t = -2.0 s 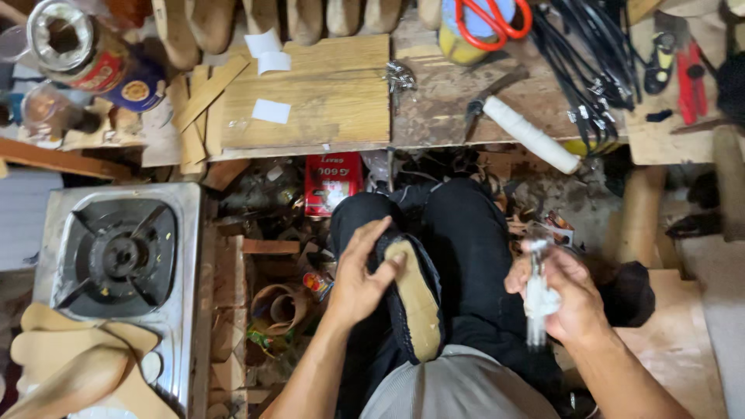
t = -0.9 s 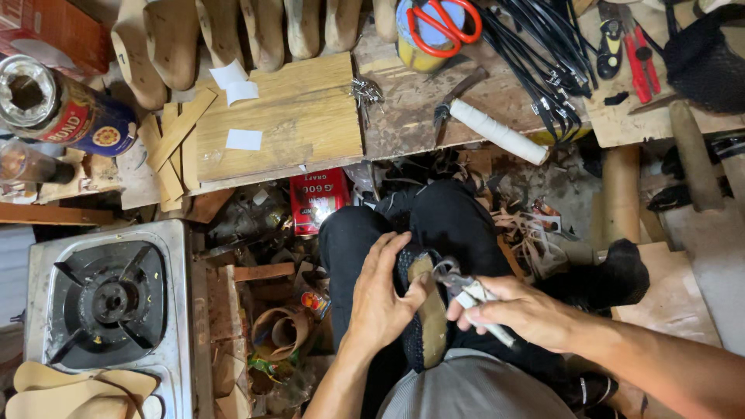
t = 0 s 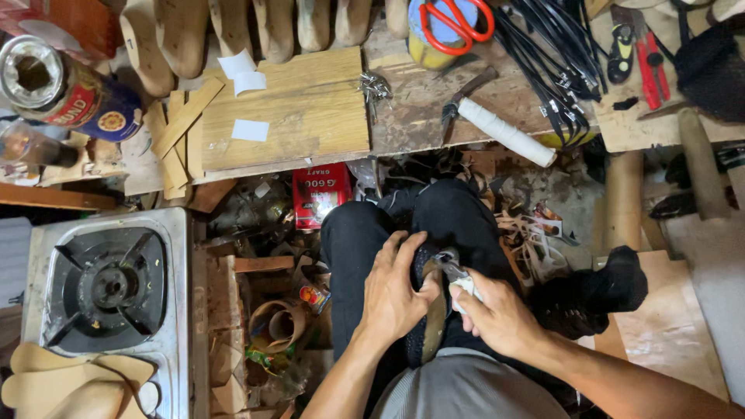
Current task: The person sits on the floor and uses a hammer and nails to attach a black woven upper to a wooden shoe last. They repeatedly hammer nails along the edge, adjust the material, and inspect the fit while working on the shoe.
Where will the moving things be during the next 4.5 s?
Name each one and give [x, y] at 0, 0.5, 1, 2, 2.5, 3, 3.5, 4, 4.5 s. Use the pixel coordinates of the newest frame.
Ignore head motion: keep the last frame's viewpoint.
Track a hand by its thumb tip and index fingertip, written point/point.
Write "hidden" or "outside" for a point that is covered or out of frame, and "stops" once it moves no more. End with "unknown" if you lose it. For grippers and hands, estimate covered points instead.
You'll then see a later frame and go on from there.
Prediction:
wooden shoe last with black woven upper: [430, 307] [438, 307] [428, 308] [412, 235] [413, 237] [418, 242] [417, 238] [425, 231] [424, 229]
metal pincers with white-wrapped handles: [461, 283] [489, 288] [458, 289] [443, 289] [433, 282] [442, 292] [430, 287] [457, 269] [451, 266]
left hand: [432, 278]/[420, 232] [443, 287]/[438, 235] [428, 281]/[425, 238] [390, 273]/[382, 255] [390, 283]/[393, 253] [393, 287]/[399, 259] [403, 270]/[402, 239] [403, 269]/[406, 233] [429, 243]/[419, 214]
right hand: [454, 290]/[448, 285] [481, 292]/[478, 292] [455, 294]/[447, 280] [441, 296]/[437, 272] [439, 295]/[429, 262] [444, 299]/[440, 277] [438, 299]/[434, 269] [457, 281]/[451, 271] [454, 274]/[452, 264]

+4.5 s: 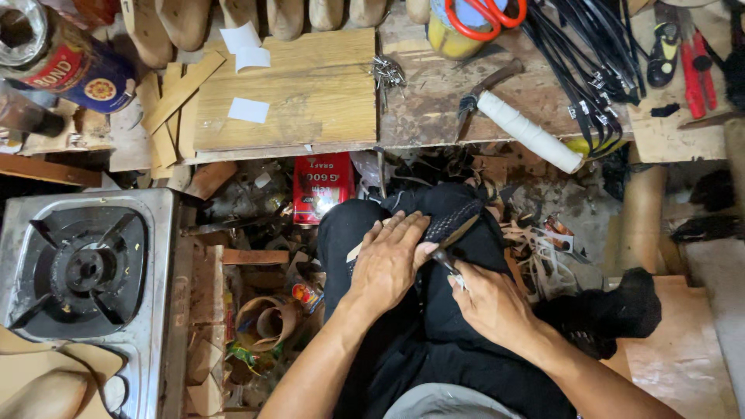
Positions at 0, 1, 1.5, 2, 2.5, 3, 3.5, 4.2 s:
wooden shoe last with black woven upper: [428, 233] [419, 234] [419, 235] [416, 232] [417, 237] [403, 233] [386, 241] [408, 244]
metal pincers with white-wrapped handles: [454, 275] [458, 253] [447, 287] [444, 274] [471, 242] [487, 248] [481, 275] [429, 296]
left hand: [433, 248]/[424, 217] [392, 269]/[384, 231] [372, 274]/[378, 246] [369, 274]/[375, 245] [371, 271]/[375, 244] [469, 223]/[456, 193] [349, 260]/[331, 220] [390, 284]/[386, 254]
right hand: [457, 283]/[456, 273] [454, 259]/[464, 261] [432, 284]/[435, 279] [442, 282]/[445, 278] [476, 249]/[472, 249] [479, 249]/[469, 251] [474, 273]/[462, 268] [431, 301]/[422, 282]

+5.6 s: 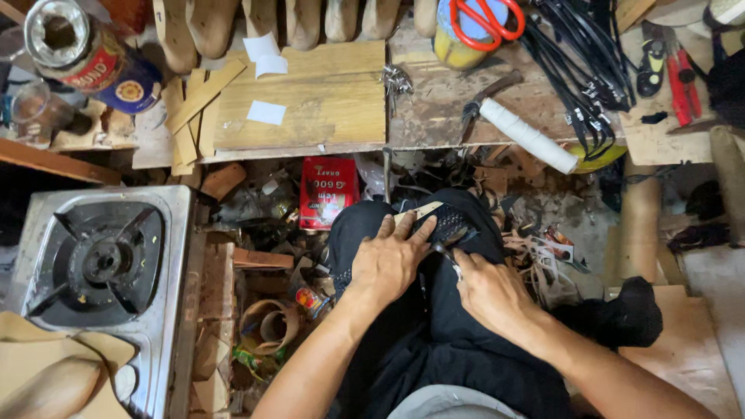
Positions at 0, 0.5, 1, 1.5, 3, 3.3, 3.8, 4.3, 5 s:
wooden shoe last with black woven upper: [410, 236] [412, 241] [413, 242] [412, 236] [414, 234] [447, 295] [440, 319] [453, 323] [441, 315]
metal pincers with white-wrapped handles: [455, 267] [477, 273] [478, 263] [469, 261] [493, 250] [492, 263] [491, 311] [496, 288] [487, 254]
left hand: [427, 253]/[432, 221] [426, 256]/[436, 224] [431, 254]/[435, 223] [423, 247]/[427, 216] [396, 277]/[374, 237] [412, 298]/[402, 252] [407, 246]/[427, 253] [444, 245]/[455, 250] [406, 233]/[431, 245]
right hand: [466, 281]/[460, 252] [476, 272]/[467, 260] [483, 272]/[479, 246] [465, 269]/[471, 270] [469, 259]/[469, 258] [457, 290]/[469, 270] [487, 317]/[475, 318] [535, 310]/[497, 256] [480, 259]/[477, 236]

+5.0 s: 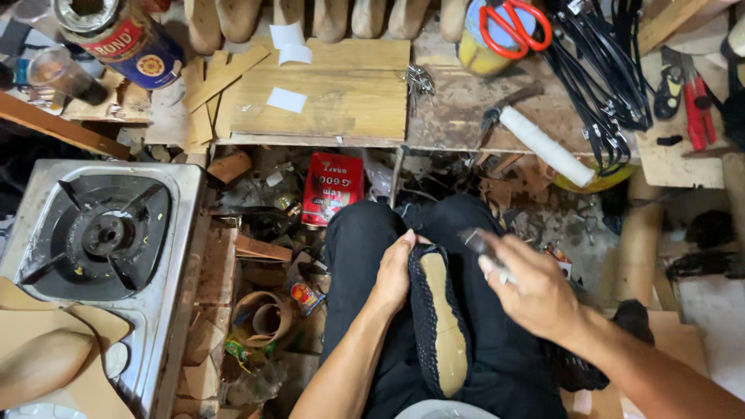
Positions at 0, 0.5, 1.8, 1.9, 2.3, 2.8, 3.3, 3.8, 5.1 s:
wooden shoe last with black woven upper: [440, 320] [442, 316] [449, 317] [449, 316] [449, 316] [447, 317] [447, 324] [445, 325] [436, 342]
metal pincers with white-wrapped handles: [494, 261] [456, 103] [474, 69] [459, 78] [467, 64] [469, 153] [490, 307] [484, 310] [479, 327]
left hand: [411, 235]/[435, 248] [411, 235]/[434, 249] [419, 234]/[443, 248] [420, 235]/[443, 248] [418, 233]/[441, 247] [416, 234]/[439, 247] [428, 247]/[448, 256] [424, 247]/[446, 256] [422, 284]/[425, 281]
right hand: [486, 265]/[485, 242] [458, 113]/[454, 75] [477, 81]/[474, 70] [470, 85]/[457, 66] [479, 71]/[487, 53] [461, 152]/[464, 155] [497, 308]/[473, 305] [476, 316]/[468, 297] [478, 333]/[472, 330]

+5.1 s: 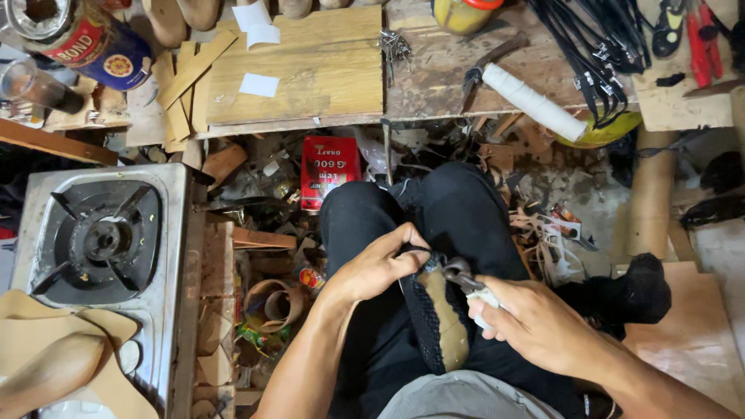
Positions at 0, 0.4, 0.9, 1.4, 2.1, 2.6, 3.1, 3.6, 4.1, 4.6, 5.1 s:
wooden shoe last with black woven upper: [438, 314] [438, 312] [439, 300] [450, 296] [451, 300] [451, 303] [450, 304] [446, 302] [443, 298] [431, 295] [391, 243]
metal pincers with white-wrapped handles: [478, 297] [454, 287] [470, 276] [477, 257] [480, 263] [491, 270] [472, 278] [472, 271] [495, 310] [455, 285] [428, 270]
left hand: [419, 259]/[422, 255] [420, 248]/[425, 249] [425, 260]/[417, 216] [453, 263]/[452, 210] [460, 264]/[458, 214] [460, 257]/[458, 221] [442, 260]/[448, 231] [427, 251]/[438, 229] [412, 227]/[432, 227] [380, 223]/[402, 219] [381, 265]/[373, 235]
right hand: [477, 302]/[473, 300] [452, 292]/[464, 291] [462, 285]/[474, 294] [511, 279]/[485, 232] [495, 284]/[488, 240] [495, 287]/[484, 248] [478, 295]/[478, 257] [472, 287]/[474, 279] [463, 293]/[470, 280] [450, 289]/[459, 285] [429, 274]/[422, 254]

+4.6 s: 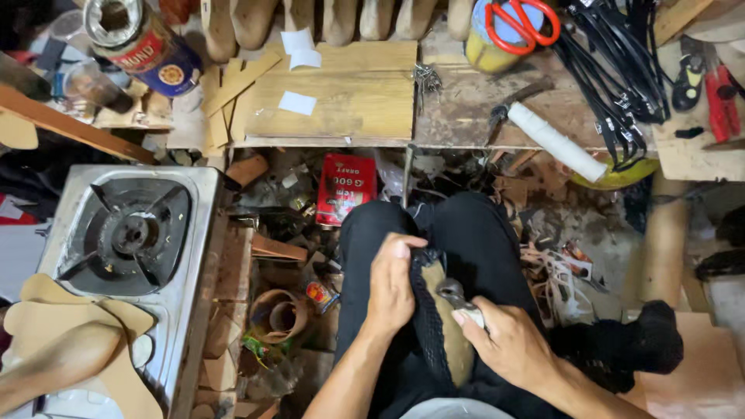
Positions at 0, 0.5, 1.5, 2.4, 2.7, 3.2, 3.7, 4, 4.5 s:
wooden shoe last with black woven upper: [442, 319] [409, 263] [413, 266] [439, 255] [449, 258] [435, 258] [443, 252] [444, 250] [449, 251]
metal pincers with white-wrapped handles: [466, 312] [443, 293] [415, 309] [486, 352] stops
hammer with white-wrapped handle: [549, 137] [549, 137] [549, 137] [549, 137] [549, 137] [549, 137] [544, 148] [452, 286] [453, 294]
left hand: [398, 242]/[419, 241] [397, 283]/[392, 253] [386, 279]/[387, 258] [375, 262]/[387, 247] [382, 258]/[396, 249] [406, 290]/[392, 247] [404, 286]/[387, 248] [406, 284]/[386, 243] [413, 287]/[389, 244]
right hand: [460, 315]/[469, 313] [442, 297]/[436, 277] [419, 315]/[412, 277] [392, 270]/[383, 258] [406, 279]/[392, 260] [448, 233]/[437, 218] [542, 157]/[556, 131] [452, 303]/[453, 285] [459, 309]/[450, 279]

